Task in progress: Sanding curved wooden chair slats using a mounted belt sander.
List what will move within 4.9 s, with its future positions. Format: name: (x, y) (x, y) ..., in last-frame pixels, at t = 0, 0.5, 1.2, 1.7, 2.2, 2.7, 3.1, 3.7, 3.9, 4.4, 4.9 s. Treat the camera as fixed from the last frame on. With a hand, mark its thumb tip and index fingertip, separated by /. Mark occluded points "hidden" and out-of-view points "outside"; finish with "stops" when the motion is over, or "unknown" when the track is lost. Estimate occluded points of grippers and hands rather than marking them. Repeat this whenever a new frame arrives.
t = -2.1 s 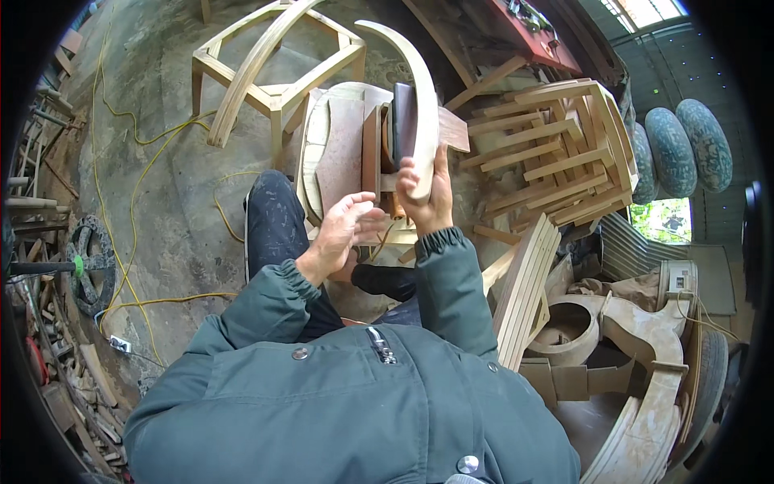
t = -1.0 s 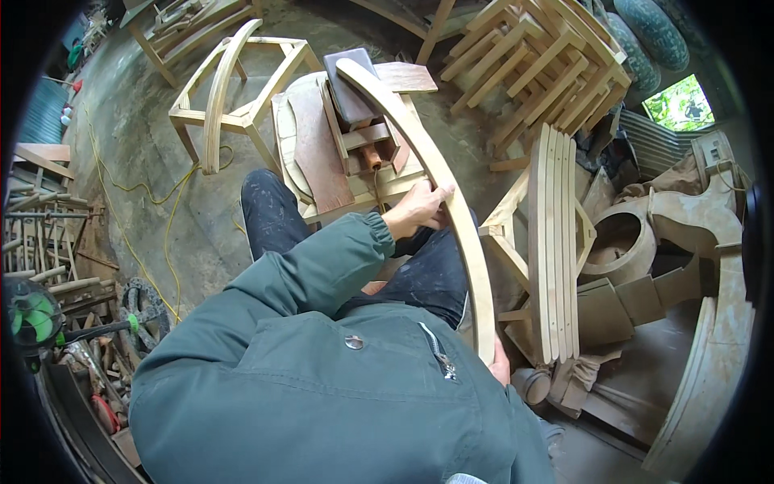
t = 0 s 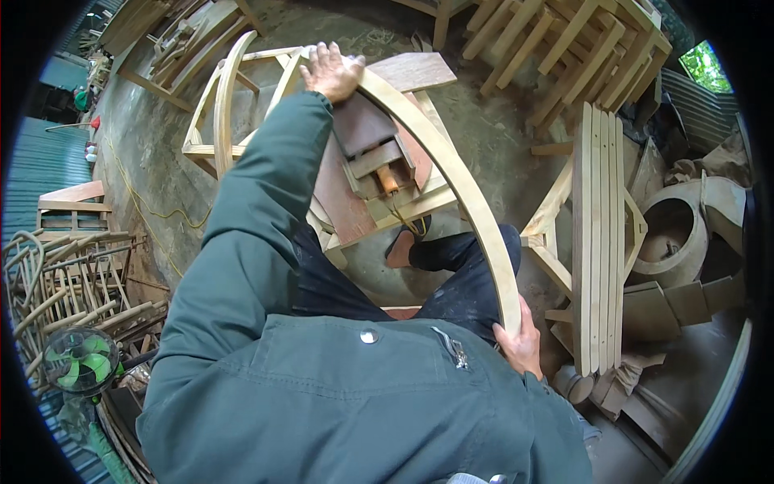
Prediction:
curved wooden chair slat: (457, 173) (467, 214) (406, 127) (367, 99) (406, 156) (438, 182) (378, 114) (455, 195) (467, 176) (380, 91) (405, 125)
left hand: (363, 60)/(330, 45) (394, 114)/(355, 90) (318, 53)/(292, 42) (289, 43)/(281, 33) (356, 98)/(331, 76) (420, 136)/(395, 102) (407, 184)/(379, 143) (458, 196)/(459, 185) (462, 197)/(471, 189) (376, 187)/(389, 179) (384, 183)/(397, 177)
right hand: (497, 329)/(518, 295) (513, 380)/(534, 351) (478, 277)/(499, 237) (418, 189)/(432, 143) (470, 294)/(489, 252) (509, 368)/(529, 325) (414, 179)/(418, 158) (505, 395)/(530, 351) (503, 385)/(531, 338) (426, 163)/(427, 105) (467, 251)/(476, 196)

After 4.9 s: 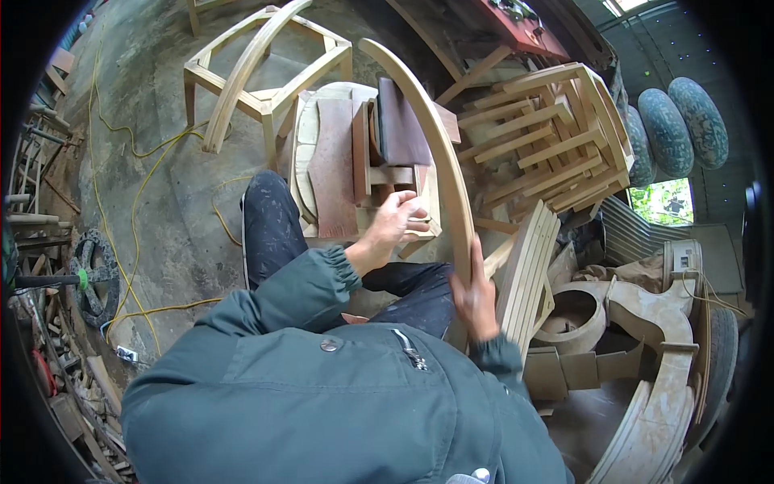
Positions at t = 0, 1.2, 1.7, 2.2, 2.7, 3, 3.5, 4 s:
curved wooden chair slat: (446, 163) (457, 170) (427, 99) (447, 168) (452, 224) (438, 170) (412, 125) (425, 86)
left hand: (417, 199)/(416, 198) (451, 243)/(448, 220) (387, 205)/(389, 193) (433, 156)/(417, 121) (447, 145)/(429, 110) (421, 97)/(408, 74) (390, 59)/(387, 55) (399, 48)/(396, 42)
right hand: (452, 276)/(478, 236) (467, 338)/(495, 313) (430, 125)/(440, 102) (449, 300)/(475, 273) (449, 359)/(476, 337) (450, 303)/(473, 272) (429, 195)/(437, 154) (403, 93)/(410, 73)

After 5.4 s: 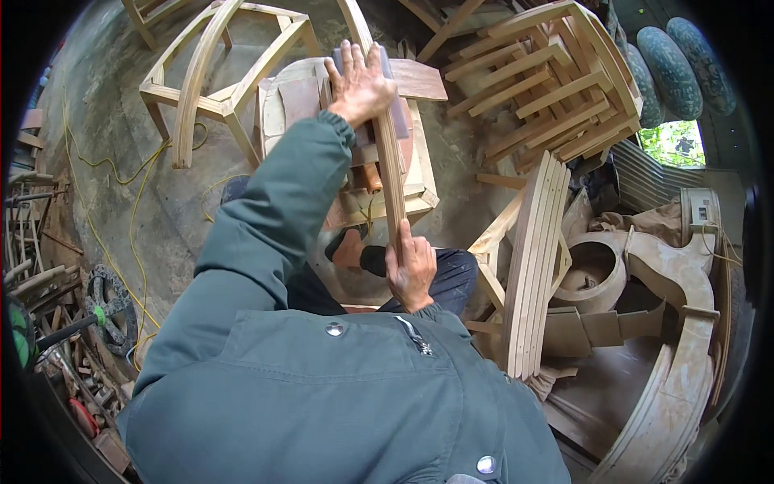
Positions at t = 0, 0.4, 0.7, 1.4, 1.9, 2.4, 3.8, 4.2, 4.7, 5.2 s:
curved wooden chair slat: (385, 133) (378, 81) (391, 54) (387, 104) (398, 161) (398, 109) (425, 179) (465, 274) (485, 313) (466, 228)
left hand: (385, 80)/(369, 43) (384, 27)/outside outside (391, 47)/(375, 8) (405, 151)/(394, 106) (387, 50)/(370, 29) (427, 149)/(405, 100) (472, 232)/(429, 151) (490, 244)/(475, 230) (420, 168)/(427, 112)
right hand: (392, 249)/(405, 220) (385, 176)/(400, 146) (382, 134)/(403, 102) (390, 209)/(410, 178) (401, 299)/(423, 268) (411, 213)/(425, 171) (446, 324)/(458, 284) (470, 423)/(486, 404) (513, 451)/(534, 436) (484, 364)/(515, 346)

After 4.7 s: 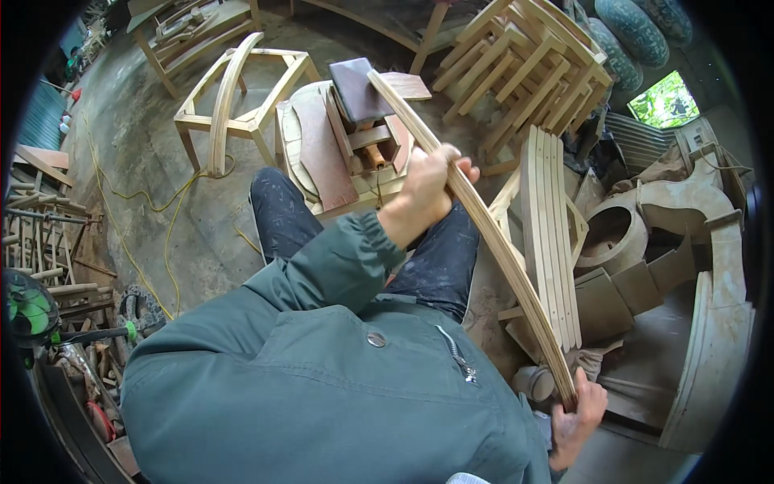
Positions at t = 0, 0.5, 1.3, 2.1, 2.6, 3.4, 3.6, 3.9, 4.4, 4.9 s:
curved wooden chair slat: (478, 212) (446, 154) (541, 83) (502, 45) outside (470, 60) outside outside outside (363, 3)
left hand: (459, 147)/(448, 145) (404, 126)/(395, 80) (423, 81)/(416, 71) (413, 67)/(407, 57) (421, 68)/(413, 56) (400, 58)/(395, 50) (401, 48)/(394, 39) (401, 48)/(381, 38) (401, 93)/(393, 92) (386, 44)/(373, 39)
right hand: (563, 398)/(581, 366) (505, 294)/(526, 258) (528, 193)/(550, 149) (433, 43)/(445, 33) outside (416, 45)/(425, 35) outside outside outside outside

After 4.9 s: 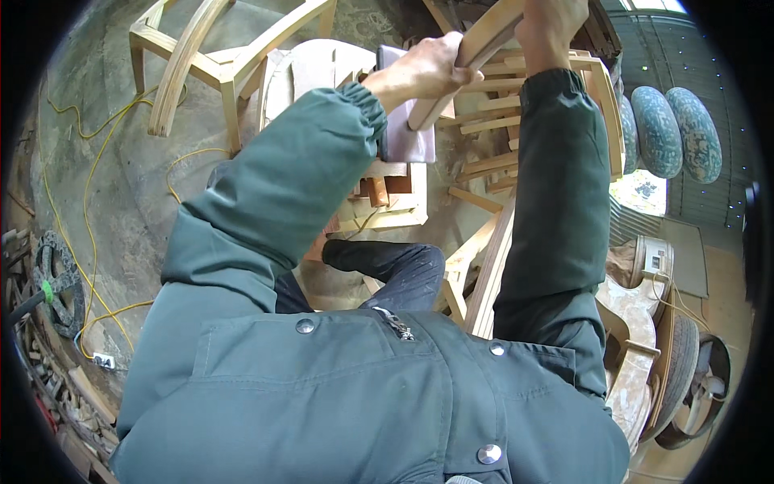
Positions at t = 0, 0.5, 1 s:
curved wooden chair slat: (505, 15) (479, 22) (472, 36)
left hand: (484, 79)/(463, 51) (504, 76)/(483, 36) (510, 8)/outside
right hand: outside outside (435, 112)/(458, 92)

